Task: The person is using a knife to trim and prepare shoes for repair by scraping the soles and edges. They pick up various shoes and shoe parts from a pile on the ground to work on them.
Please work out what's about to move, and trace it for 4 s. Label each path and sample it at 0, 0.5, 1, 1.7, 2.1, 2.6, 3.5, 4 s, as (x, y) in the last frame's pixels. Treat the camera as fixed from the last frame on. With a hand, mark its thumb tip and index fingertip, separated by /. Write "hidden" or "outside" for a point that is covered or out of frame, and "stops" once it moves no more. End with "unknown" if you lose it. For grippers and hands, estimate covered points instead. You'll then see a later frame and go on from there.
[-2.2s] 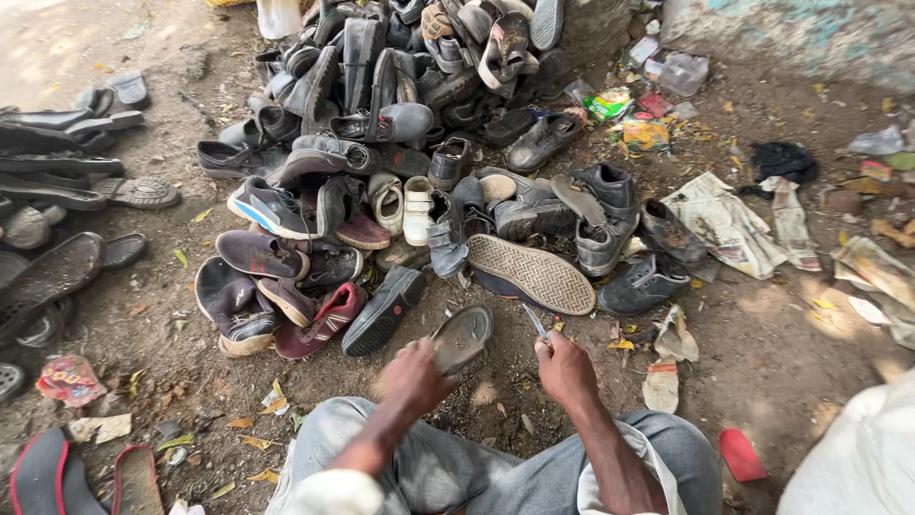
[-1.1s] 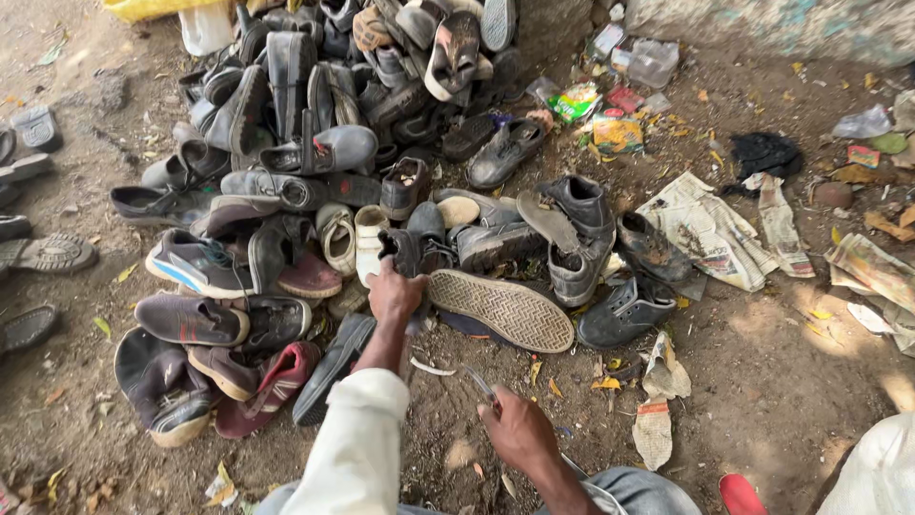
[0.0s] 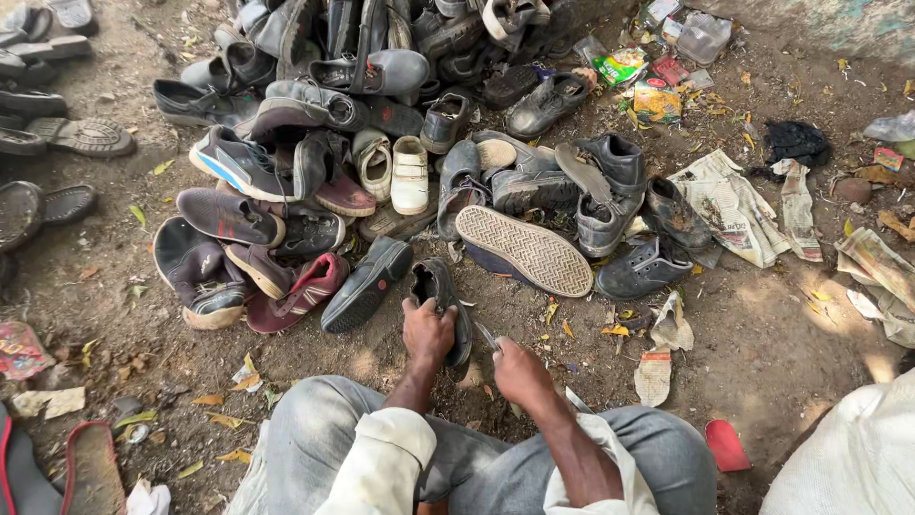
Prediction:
small knife: (486, 335) (482, 347) (478, 360) (476, 355) (475, 377) (464, 379) (470, 370) (476, 371)
left hand: (455, 308)/(440, 305) (460, 308)/(445, 314) (468, 305)/(457, 313) (465, 311)/(455, 307) (460, 304)/(448, 303) (461, 308)/(448, 306) (464, 325)/(427, 321) (462, 333)/(465, 328)
right hand: (495, 351)/(498, 342) (481, 348)/(485, 348) (485, 368)/(488, 359) (482, 365)/(481, 368) (480, 384)/(475, 378) (462, 384)/(460, 393) (473, 373)/(469, 383) (476, 373)/(482, 374)

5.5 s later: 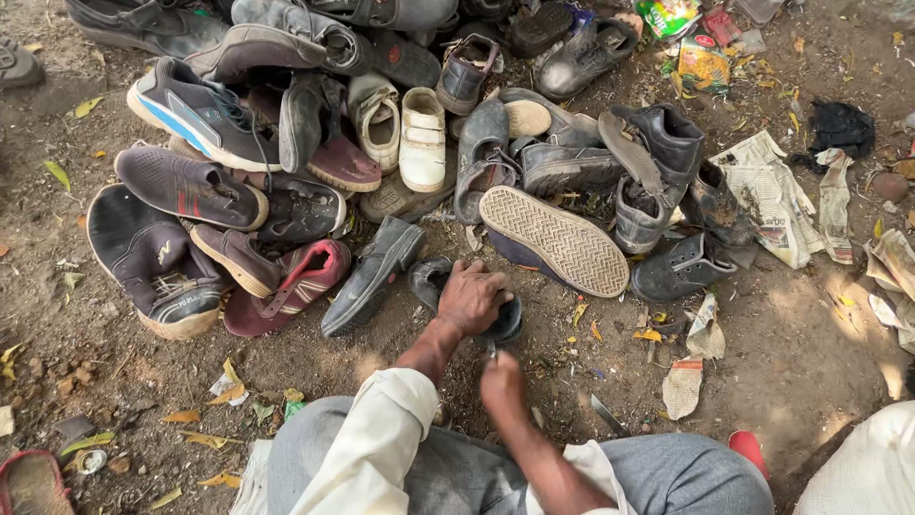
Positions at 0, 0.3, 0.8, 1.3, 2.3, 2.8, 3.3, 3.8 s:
small knife: (492, 353) (487, 347) (492, 343) (476, 344) (463, 327) (463, 335) (465, 357) (460, 387)
small dark grey shoe: (465, 299) (468, 298) (462, 317) (461, 309) (445, 295) (441, 313) (447, 314) (452, 318)
left hand: (511, 298)/(499, 299) (509, 287)/(501, 289) (507, 313)/(493, 284) (488, 274)/(468, 276) (471, 273)/(435, 240) (461, 291)/(440, 289) stops
right hand: (490, 353)/(483, 354) (482, 361)/(474, 372) (490, 341)/(487, 347) (475, 361)/(468, 365) (464, 344)/(463, 347) (464, 340)/(462, 343) (468, 369)/(471, 380) (464, 395)/(465, 394)

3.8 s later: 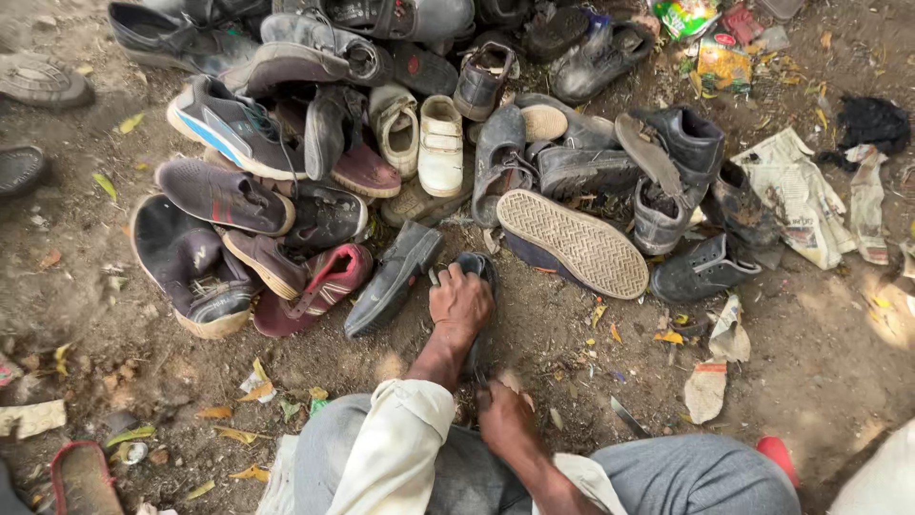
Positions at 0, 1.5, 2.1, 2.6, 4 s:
small knife: (482, 381) (499, 373) (513, 385) (499, 372) (504, 323)
small dark grey shoe: (473, 312) (464, 311) (476, 309) (471, 301) (441, 325)
left hand: (479, 279)/(468, 285) (511, 349)/(509, 324) (538, 315)/(509, 308) (532, 297)/(506, 288) (506, 307)/(501, 292)
right hand: (485, 389)/(487, 388) (501, 376)/(499, 374) (514, 397)/(518, 403) (497, 389)/(494, 394) (504, 344)/(506, 349)

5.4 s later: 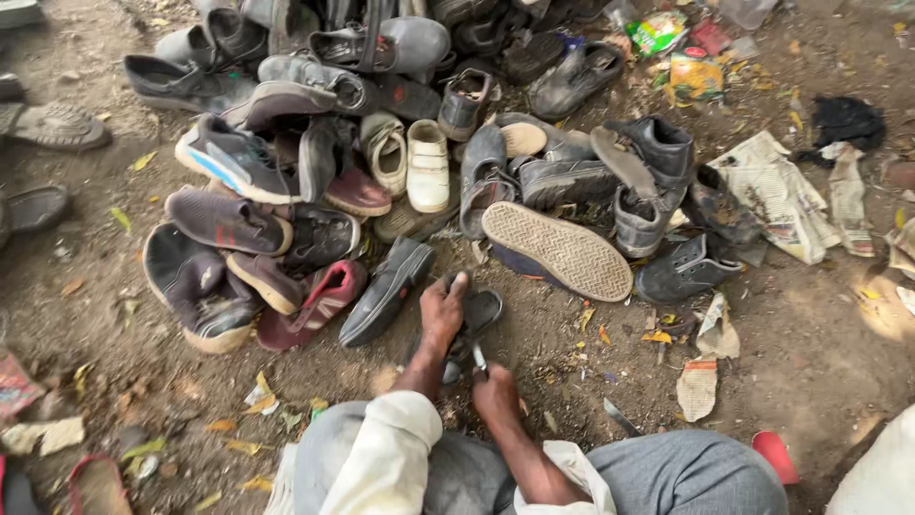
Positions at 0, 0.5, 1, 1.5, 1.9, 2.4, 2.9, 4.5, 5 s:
small knife: (479, 359) (475, 346) (467, 379) (463, 368) (453, 397) (478, 362) (472, 352) (544, 291) (549, 287)
left hand: (466, 273)/(465, 288) (469, 313)/(460, 295) (464, 308)/(459, 289) (459, 303)/(454, 291) (443, 292)/(439, 284) (427, 274)/(420, 264) (478, 334)/(459, 292) (407, 366)/(386, 341) (423, 356)/(410, 343)
right hand: (477, 369)/(482, 371) (478, 358)/(480, 360) (471, 383)/(474, 379) (467, 390)/(470, 389) (454, 410)/(463, 401) (480, 381)/(485, 389) (468, 362)/(473, 371) (551, 328)/(548, 321) (557, 311)/(556, 308)

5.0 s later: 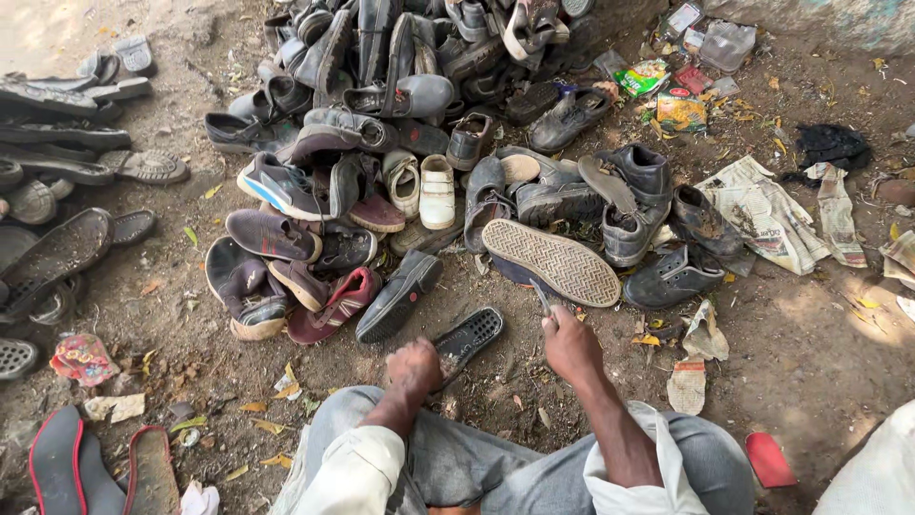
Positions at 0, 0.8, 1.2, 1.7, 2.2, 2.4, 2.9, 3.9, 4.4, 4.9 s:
small knife: (542, 298) (517, 360) (497, 363) (503, 361) (499, 340) (495, 333) (498, 335) (502, 338) (501, 336) (496, 328)
navy slip-on shoe with tan sole and orange lining: (550, 263) (550, 263) (543, 267) (482, 325) (494, 307) (493, 303) (503, 301) (505, 297) stops
left hand: (430, 361)/(419, 350) (410, 221)/(402, 209) (531, 261)/(538, 241) (468, 342)/(469, 319) (480, 339)/(477, 334) (490, 342)/(480, 337) (487, 340)/(483, 337) (487, 326)/(489, 324) stops
right hand: (548, 319)/(549, 318) (531, 343)/(524, 343) (519, 378)/(519, 377) (526, 377)/(525, 382) (505, 349)/(511, 353) (499, 342)/(505, 349) (499, 342)/(505, 343) (505, 350)/(511, 354) (502, 348)/(508, 355) (497, 350)/(503, 355)

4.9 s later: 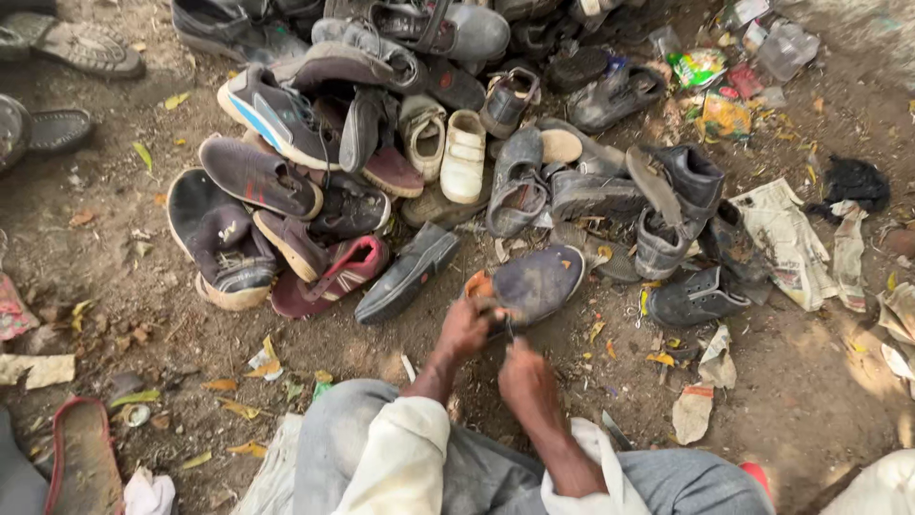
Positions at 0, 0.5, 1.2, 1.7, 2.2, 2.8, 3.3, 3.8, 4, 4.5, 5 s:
small knife: (509, 329) (508, 333) (515, 344) (500, 346) (488, 355) (486, 369) (496, 355) (492, 366) (489, 371) (476, 382) (480, 386)
left hand: (497, 321)/(500, 318) (503, 327)/(506, 318) (501, 332)/(503, 323) (498, 320)/(498, 316) (496, 319)/(495, 313) (501, 330)/(502, 319) (509, 337)/(505, 329) (509, 331)/(504, 323) (512, 332)/(510, 323) (514, 325)/(509, 317) (508, 331)/(504, 326)
right hand: (509, 353)/(512, 359) (507, 342)/(510, 345) (517, 358)/(519, 365) (496, 360)/(497, 366) (486, 358)/(489, 364) (484, 363)/(486, 366) (498, 362)/(494, 362) (491, 375)/(489, 387) (486, 378)/(487, 386) (473, 390)/(469, 395) (477, 385)/(474, 387)

